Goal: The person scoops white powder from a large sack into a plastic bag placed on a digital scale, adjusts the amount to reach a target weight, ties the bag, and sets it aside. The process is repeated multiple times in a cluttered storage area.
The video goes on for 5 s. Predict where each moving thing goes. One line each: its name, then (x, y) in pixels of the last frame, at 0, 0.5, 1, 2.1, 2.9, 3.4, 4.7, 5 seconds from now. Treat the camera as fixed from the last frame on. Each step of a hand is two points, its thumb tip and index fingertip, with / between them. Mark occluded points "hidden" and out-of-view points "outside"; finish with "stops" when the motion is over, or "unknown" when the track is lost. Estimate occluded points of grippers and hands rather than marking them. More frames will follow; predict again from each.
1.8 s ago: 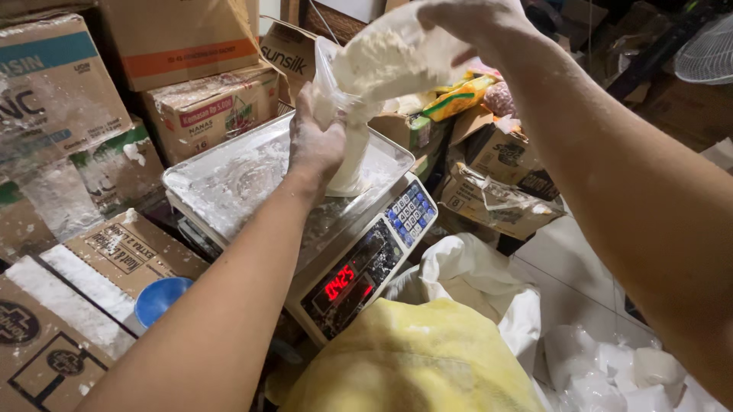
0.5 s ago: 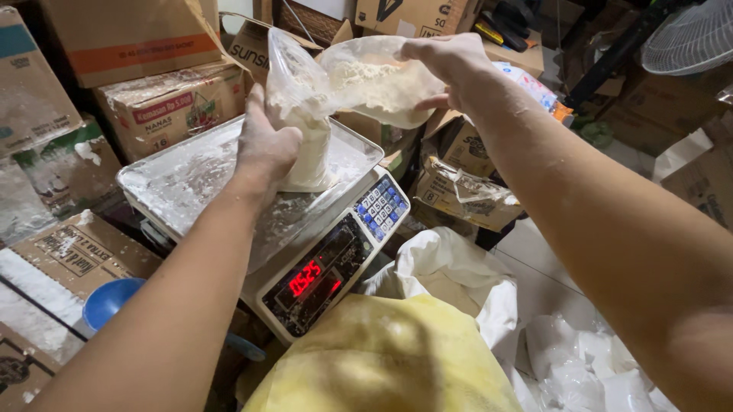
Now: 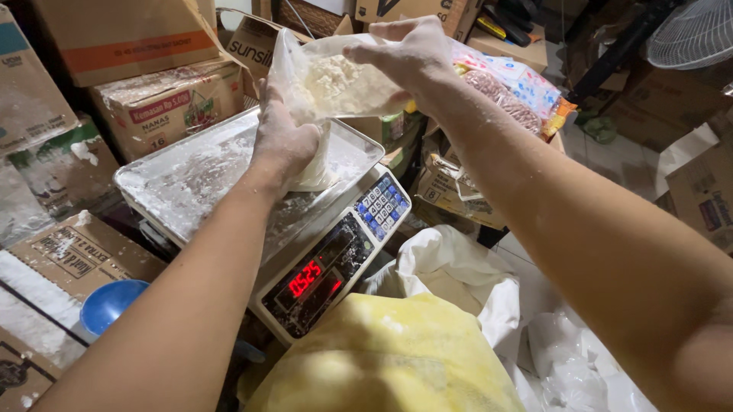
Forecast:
clear plastic bag of white powder: (305, 149) (305, 158) (297, 127) stops
translucent plastic scoop: (347, 78) (337, 96) (370, 89) (377, 151) (75, 295) outside outside outside
left hand: (313, 126)/(261, 68) (302, 135)/(256, 73) (289, 143)/(244, 89) (283, 162)/(259, 138) (103, 154)/(136, 173) outside outside (72, 179)/(81, 175)
right hand: (353, 55)/(376, 25) (368, 70)/(385, 76) (407, 68)/(437, 77) (420, 133)/(408, 138) (261, 198)/(260, 191) (66, 215)/(70, 212) (227, 222)/(220, 215) (256, 217)/(249, 212)

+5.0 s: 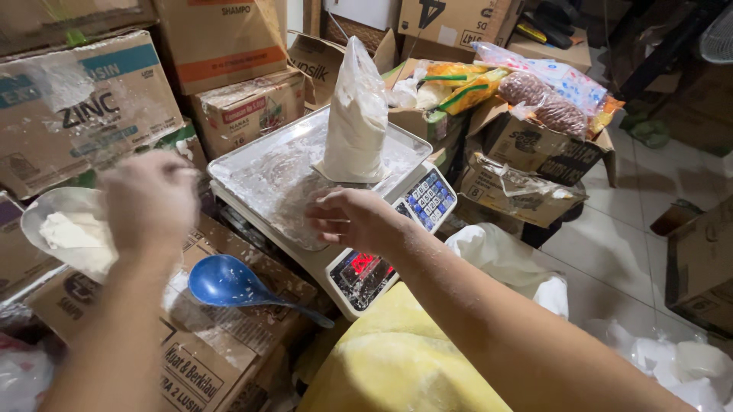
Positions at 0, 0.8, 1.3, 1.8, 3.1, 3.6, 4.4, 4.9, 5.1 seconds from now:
clear plastic bag of white powder: (356, 122) (363, 134) (357, 137) (343, 132) (323, 170) (322, 161) (331, 170) (327, 179) (323, 172)
left hand: (182, 167)/(188, 164) (362, 81)/(325, 71) (347, 70)/(350, 70) (309, 17)/(325, 17) (349, 109)/(324, 86) (332, 106)/(303, 58) (331, 99)/(333, 129) (349, 93)/(343, 110) (341, 112)/(346, 89)
right hand: (321, 203)/(314, 200) (384, 93)/(392, 102) (383, 93)/(391, 98) (393, 40)/(396, 37) (322, 149)/(319, 132) (340, 97)/(325, 97) (371, 97)/(366, 53) (329, 163)/(324, 138) (329, 130)/(321, 125)

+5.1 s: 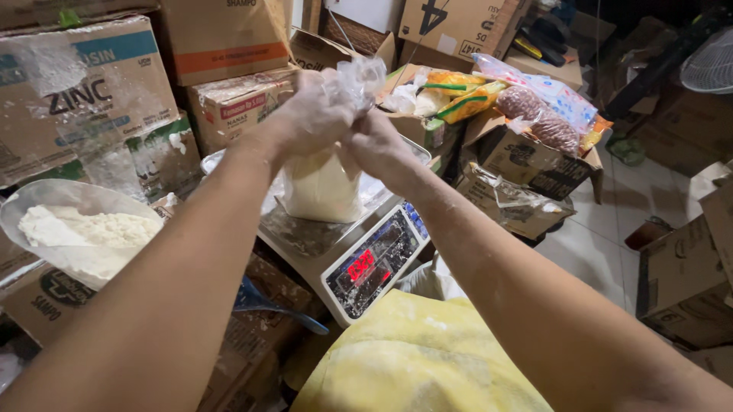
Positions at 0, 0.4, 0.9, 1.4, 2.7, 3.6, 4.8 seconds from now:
clear plastic bag of white powder: (324, 177) (326, 178) (326, 180) (325, 191) (324, 203) (327, 184) (499, 148)
left hand: (346, 119)/(352, 96) (352, 136)/(328, 129) (340, 106)/(345, 130) (341, 118)/(335, 142) (352, 164)/(356, 161) (369, 165)/(345, 163) (428, 72)/(417, 75)
right hand: (333, 136)/(326, 131) (328, 66)/(327, 83) (360, 115)/(366, 79) (344, 94)/(333, 107) (353, 160)/(352, 177) (376, 150)/(373, 168) (445, 117)/(430, 98)

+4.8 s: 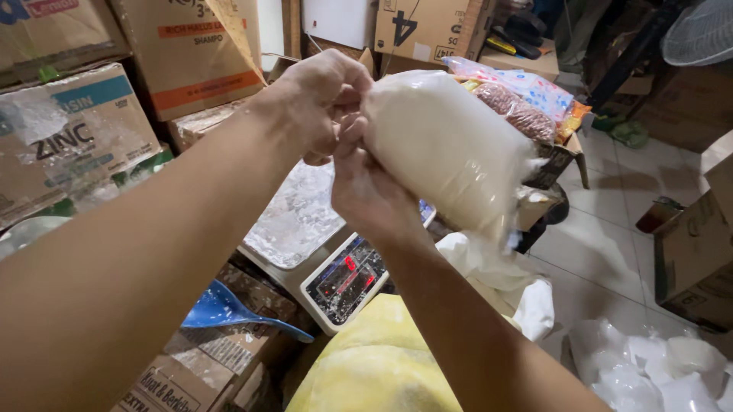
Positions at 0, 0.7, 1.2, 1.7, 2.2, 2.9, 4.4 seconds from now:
clear plastic bag of white powder: (444, 149) (324, 162) (317, 211) (300, 225) (294, 221) (298, 220) (304, 215)
left hand: (368, 88)/(358, 92) (322, 95)/(327, 91) (301, 150)/(293, 152) (281, 163)/(290, 153) (279, 158)/(246, 138) (285, 177)/(282, 172) (296, 161)/(302, 143)
right hand: (389, 127)/(369, 112) (337, 88)/(325, 101) (311, 137)/(304, 143) (292, 166)/(288, 152) (289, 160)/(326, 143) (301, 174)/(312, 140) (295, 149)/(305, 158)

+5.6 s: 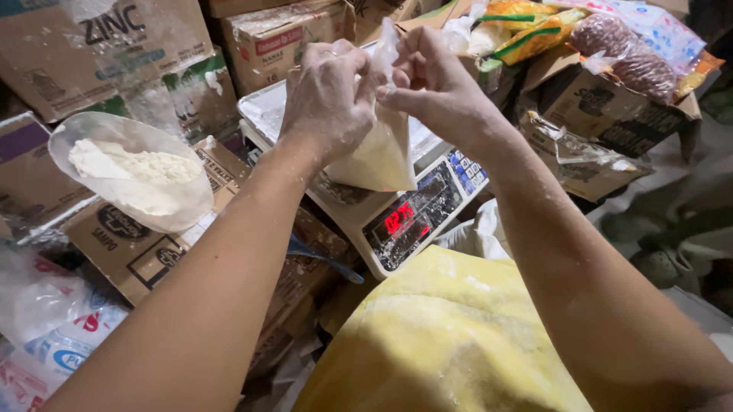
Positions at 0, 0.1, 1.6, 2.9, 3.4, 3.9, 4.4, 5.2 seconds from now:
clear plastic bag of white powder: (376, 149) (371, 154) (361, 144) (392, 131) (472, 161) (576, 264) outside outside
left hand: (378, 74)/(376, 78) (378, 69)/(374, 81) (356, 58)/(365, 54) (387, 72)/(409, 79) (463, 101)/(498, 118) (599, 207)/(586, 235) outside outside
right hand: (380, 96)/(395, 60) (374, 118)/(397, 51) (353, 71)/(365, 56) (434, 102)/(411, 98) (542, 154)/(484, 161) (657, 287)/(623, 275) outside outside

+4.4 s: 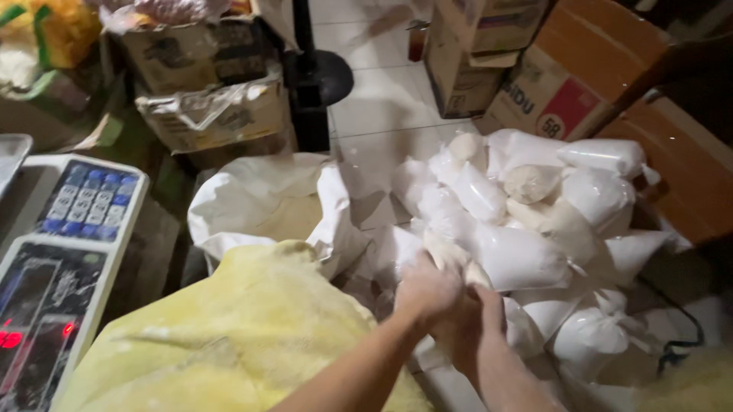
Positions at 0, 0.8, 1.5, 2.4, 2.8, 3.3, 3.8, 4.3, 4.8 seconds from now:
clear plastic bag of white powder: (456, 265) (550, 189) (550, 189) (550, 189) (550, 189) hidden hidden hidden hidden
left hand: (456, 260)/(423, 255) (511, 290)/(498, 291) (467, 305)/(456, 290) (137, 308)/(149, 284) outside outside outside outside outside
right hand: (472, 286)/(452, 290) (564, 211)/(563, 212) (494, 308)/(492, 300) (353, 236)/(351, 223) (187, 298)/(188, 285) outside outside outside outside

